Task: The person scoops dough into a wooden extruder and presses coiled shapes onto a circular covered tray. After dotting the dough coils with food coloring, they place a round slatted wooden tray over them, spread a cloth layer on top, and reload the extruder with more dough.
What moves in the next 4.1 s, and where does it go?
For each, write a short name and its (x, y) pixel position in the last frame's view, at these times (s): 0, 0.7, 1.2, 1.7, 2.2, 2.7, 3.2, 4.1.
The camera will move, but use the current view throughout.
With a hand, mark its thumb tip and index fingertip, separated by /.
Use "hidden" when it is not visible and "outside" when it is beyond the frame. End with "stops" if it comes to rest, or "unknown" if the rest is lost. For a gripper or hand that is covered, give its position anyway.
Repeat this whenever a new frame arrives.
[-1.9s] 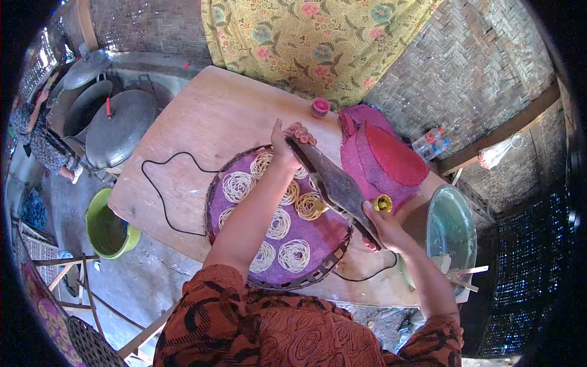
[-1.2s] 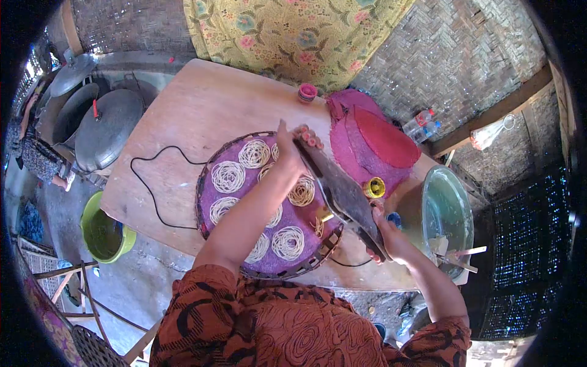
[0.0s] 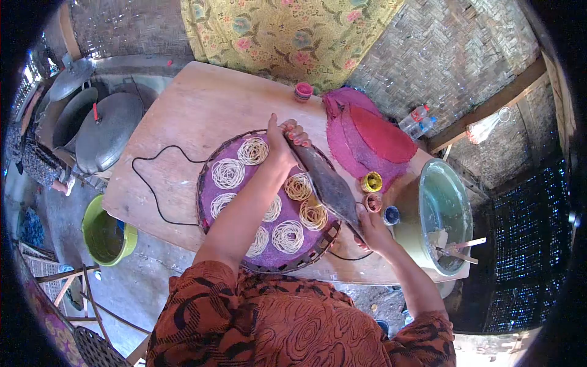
wooden extruder half with brass barrel: (325, 195) (296, 276) (408, 237) (457, 191) (488, 197) (469, 195) (470, 197) (498, 217)
wooden extruder half with white plunger: (336, 190) (306, 262) (460, 271) (529, 252) (472, 217) stops
long narrow wooden dough spatula: (458, 255) (458, 255) (458, 255) (458, 255) (449, 252) (443, 256) (451, 268) (502, 241)
left hand: (274, 113)/(287, 130) (342, 316)/(350, 279) (393, 292)/(403, 273) (468, 209)/(468, 198) (487, 209)/(491, 204) (471, 205)/(475, 196) (470, 209)/(478, 198) (500, 211)/(506, 204)
right hand: (361, 207)/(356, 231) (362, 258)/(359, 256) (402, 340)/(418, 321) (548, 261)/(544, 259) (458, 257)/(456, 256) (453, 264)/(448, 251) (464, 270)/(459, 263) (509, 264)/(515, 254)

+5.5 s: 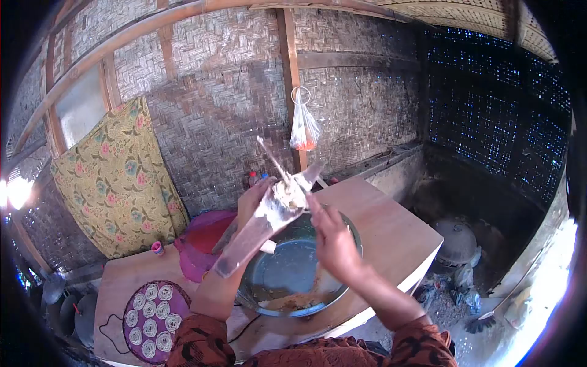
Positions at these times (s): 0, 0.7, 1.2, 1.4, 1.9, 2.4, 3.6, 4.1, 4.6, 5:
wooden extruder half with brass barrel: (284, 198) (197, 181) (160, 236) (176, 286) (166, 327) (149, 314) (147, 281) (148, 284) (150, 267) (187, 264)
wooden extruder half with white plunger: (231, 239) (231, 239) (232, 297) (224, 274) (153, 302) (148, 283) (155, 268) (155, 273) (156, 262) (182, 265)
long narrow wooden dough spatula: (289, 179) (332, 268) (341, 265) stops
left hand: (290, 205)/(278, 186) (199, 178)/(200, 176) (169, 242)/(172, 234) (184, 289)/(183, 280) (172, 344)/(178, 330) (82, 269)/(101, 247) (129, 246)/(132, 246) (130, 250)/(134, 250) (90, 222)/(99, 222) (85, 277)/(91, 274)
right hand: (325, 227)/(316, 198) (331, 274)/(321, 262) (242, 267)/(212, 291) (214, 258)/(199, 267) (159, 337)/(150, 300) (152, 316)/(151, 321) (151, 280)/(170, 294) (153, 288)/(169, 297) (154, 294)/(165, 286) (185, 287)/(201, 272)

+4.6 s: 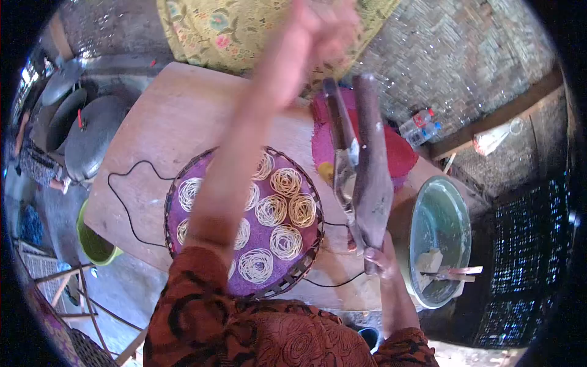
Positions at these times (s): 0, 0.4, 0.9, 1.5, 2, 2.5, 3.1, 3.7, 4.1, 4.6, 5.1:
wooden extruder half with brass barrel: (345, 174) (384, 194) (381, 145) (509, 194) (507, 280) (484, 268) (486, 263) (480, 254) (475, 252) (334, 278) (292, 277)
wooden extruder half with white plunger: (373, 183) (371, 186) (366, 134) (525, 222) (516, 299) (501, 287) (502, 284) (494, 268) (492, 260) (392, 288) (320, 266)
round red mesh cloth: (398, 151) (398, 151) (398, 151) (398, 151) (398, 151) (398, 151) (407, 107) (253, 216) (244, 226) (228, 220) (228, 220)
left hand: (311, 9)/(342, 33) (321, 299)/(314, 250) (344, 337)/(359, 293) (441, 179)/(457, 148) (474, 133)/(484, 108) (369, 148)/(366, 136) (394, 73)/(384, 54) (183, 233)/(177, 214) (184, 254)/(176, 237) (227, 303)/(277, 177) (243, 162)/(275, 182)
right hand: (365, 254)/(357, 223) (366, 227)/(391, 215) (365, 167)/(393, 162) (490, 263)/(479, 218) (482, 316)/(484, 283) (467, 303)/(465, 274) (465, 302)/(467, 273) (460, 291)/(462, 271) (457, 285)/(456, 267) (393, 335)/(347, 306) (351, 290)/(315, 302)

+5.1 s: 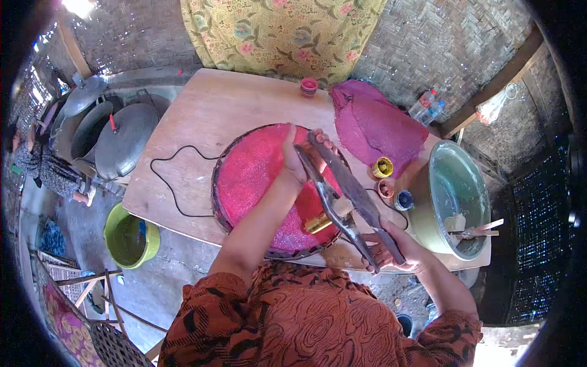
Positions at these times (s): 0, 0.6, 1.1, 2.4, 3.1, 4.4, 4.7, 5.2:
wooden extruder half with brass barrel: (337, 211) (341, 202) (336, 205) (353, 186) (353, 164) (346, 146) (335, 155) (320, 207)
wooden extruder half with white plunger: (359, 197) (358, 189) (350, 196) (367, 177) (362, 155) (354, 138) (341, 147) (336, 186)
left hand: (289, 121)/(315, 131) (283, 106)/(303, 121) (282, 121)/(299, 138) (297, 98)/(315, 116) (295, 88)/(312, 104) (295, 83)/(308, 97) (274, 98)/(289, 111) (353, 215)/(350, 188)
right hand: (388, 216)/(358, 242) (394, 218)/(384, 243) (379, 224)/(372, 247) (395, 204)/(390, 228) (388, 170)/(381, 193) (379, 156)/(385, 183) (364, 161)/(371, 186) (406, 191)/(404, 191)

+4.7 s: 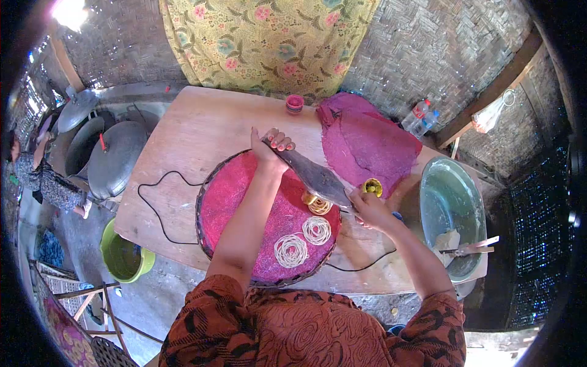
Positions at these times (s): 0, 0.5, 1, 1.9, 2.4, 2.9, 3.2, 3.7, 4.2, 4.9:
wooden extruder half with brass barrel: (316, 185) (290, 255) (365, 241) (518, 188) (475, 182) (468, 189) (473, 196) (479, 189) (538, 205) (516, 213)
wooden extruder half with white plunger: (321, 178) (299, 239) (431, 290) (504, 210) stops
long narrow wooden dough spatula: (469, 250) (469, 250) (469, 250) (469, 250) (467, 239) (446, 248) (461, 259) (511, 247) (546, 242) (534, 237)
left hand: (253, 126)/(267, 139) (328, 257)/(327, 228) (368, 287)/(369, 276) (521, 188)/(523, 178) (477, 196)/(480, 182) (471, 201)/(474, 182) (476, 204)/(478, 191) (481, 201)/(485, 192) (536, 215)/(546, 200) (515, 217)/(520, 207)
right hand: (347, 191)/(356, 215) (378, 246)/(381, 238) outside/(332, 342) (483, 228)/(482, 220) (480, 245)/(475, 242) (456, 254)/(447, 245) (470, 266)/(463, 255) (521, 258)/(520, 249) (546, 265)/(548, 259) (528, 255)/(534, 243)

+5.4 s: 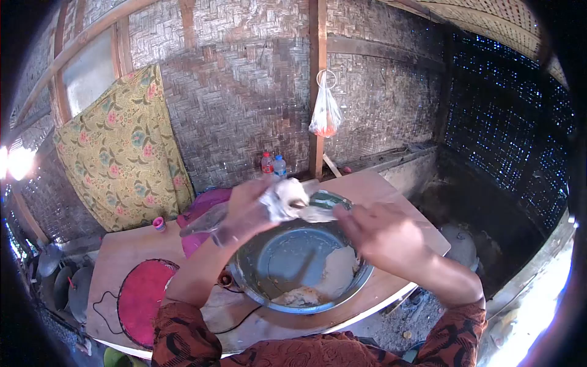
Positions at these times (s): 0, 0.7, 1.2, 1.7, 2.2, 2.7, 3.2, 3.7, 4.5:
wooden extruder half with brass barrel: (284, 200) (295, 190) (291, 185) (159, 161) (154, 259) (139, 319) (113, 317) (118, 312) (103, 304)
wooden extruder half with white plunger: (211, 220) (211, 220) (211, 220) (211, 220) (226, 287) (71, 283) (93, 294) (95, 294) (83, 294)
long narrow wooden dough spatula: (321, 214) (310, 167) (323, 204) (340, 268) stops
left hand: (291, 204)/(284, 190) (299, 194)/(290, 170) (291, 177)/(286, 164) (181, 173)/(180, 164) (171, 257)/(169, 250) (146, 329)/(149, 315) (97, 320)/(104, 292) (102, 271)/(107, 269) (85, 268)/(88, 269)
right hand: (359, 232)/(345, 216) (349, 218)/(344, 187) (339, 231)/(334, 213) (335, 266)/(330, 254) (260, 261)/(231, 280) (114, 317)/(107, 277) (134, 327)/(143, 340) (119, 305)/(131, 327) (106, 305)/(126, 321)

